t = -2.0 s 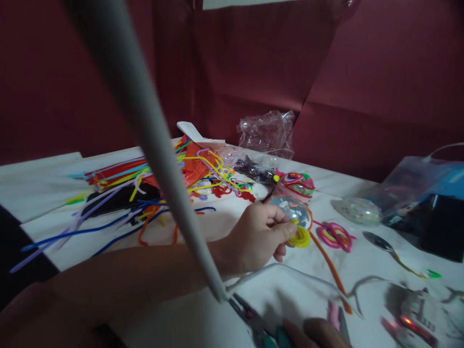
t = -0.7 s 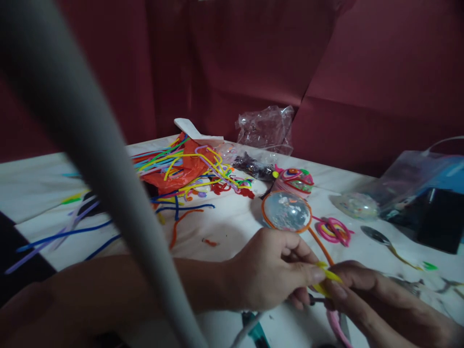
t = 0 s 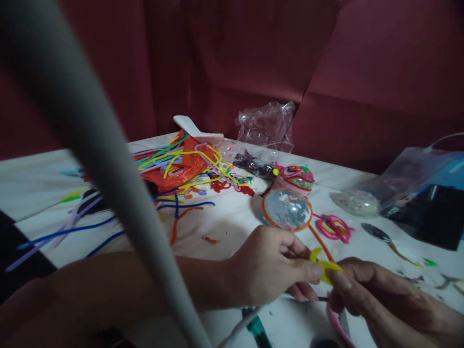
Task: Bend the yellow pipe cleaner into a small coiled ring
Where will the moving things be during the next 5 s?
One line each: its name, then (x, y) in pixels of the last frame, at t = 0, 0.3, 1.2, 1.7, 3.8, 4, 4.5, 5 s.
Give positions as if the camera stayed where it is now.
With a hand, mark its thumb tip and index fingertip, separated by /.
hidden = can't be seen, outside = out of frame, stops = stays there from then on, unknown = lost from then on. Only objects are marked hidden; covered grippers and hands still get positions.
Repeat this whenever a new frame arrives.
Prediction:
yellow coiled pipe cleaner: (326, 267) (320, 262) (331, 268) (325, 264) (320, 262) (325, 272) (323, 267) (317, 279)
left hand: (353, 275)/(318, 275) (360, 273)/(319, 278) (326, 287)/(327, 297) (366, 293)/(316, 269) (362, 268)/(312, 269) (374, 288)/(317, 282) (362, 274)/(315, 277) (367, 291)/(312, 291)

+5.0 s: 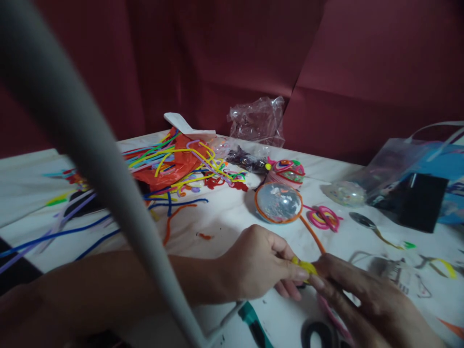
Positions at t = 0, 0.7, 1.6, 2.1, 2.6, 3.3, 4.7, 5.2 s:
left hand: (350, 275)/(302, 279) (293, 263)/(304, 285) (298, 266)/(298, 280) (297, 265)/(299, 278) (304, 263)/(299, 271) (329, 270)/(299, 277) (299, 254)/(301, 270) (303, 255)/(300, 265)

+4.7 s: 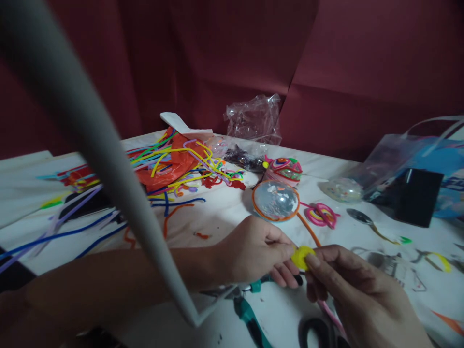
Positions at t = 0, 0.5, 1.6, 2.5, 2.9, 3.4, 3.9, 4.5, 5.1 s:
yellow coiled pipe cleaner: (303, 257) (300, 261) (312, 255) (303, 271) (302, 271) (306, 278) (304, 275) (296, 261) (296, 272)
left hand: (297, 250)/(298, 266) (300, 251)/(297, 261) (308, 258)/(297, 271) (310, 263)/(303, 273) (306, 261)/(305, 269) (310, 269)/(296, 267) (305, 258)/(299, 262) (304, 249)/(297, 258) (308, 254)/(302, 264)
right hand: (305, 256)/(303, 274) (302, 262)/(302, 283) (314, 256)/(310, 268) (300, 264)/(309, 293) (301, 266)/(304, 297) (306, 265)/(312, 294) (308, 270)/(309, 295) (293, 260)/(289, 275) (296, 261)/(298, 288)

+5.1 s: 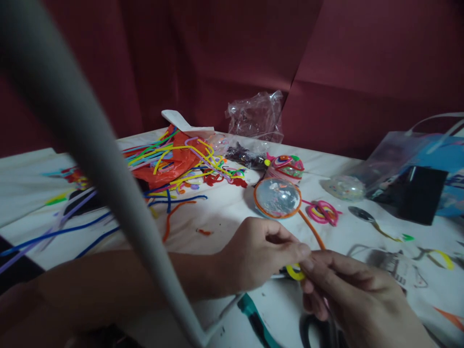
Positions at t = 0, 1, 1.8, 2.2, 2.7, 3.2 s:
yellow coiled pipe cleaner: (297, 268) (309, 251) (304, 251) (300, 253) (295, 261) (297, 265)
left hand: (309, 251)/(302, 261) (339, 271)/(305, 262) (304, 249)/(300, 258) (293, 250)/(297, 257) (291, 255)/(294, 266) (294, 260)/(292, 269)
right hand: (296, 258)/(298, 284) (312, 255)/(308, 264) (304, 258)/(298, 269) (296, 260)/(296, 281) (302, 265)/(293, 275) (304, 269)/(293, 254)

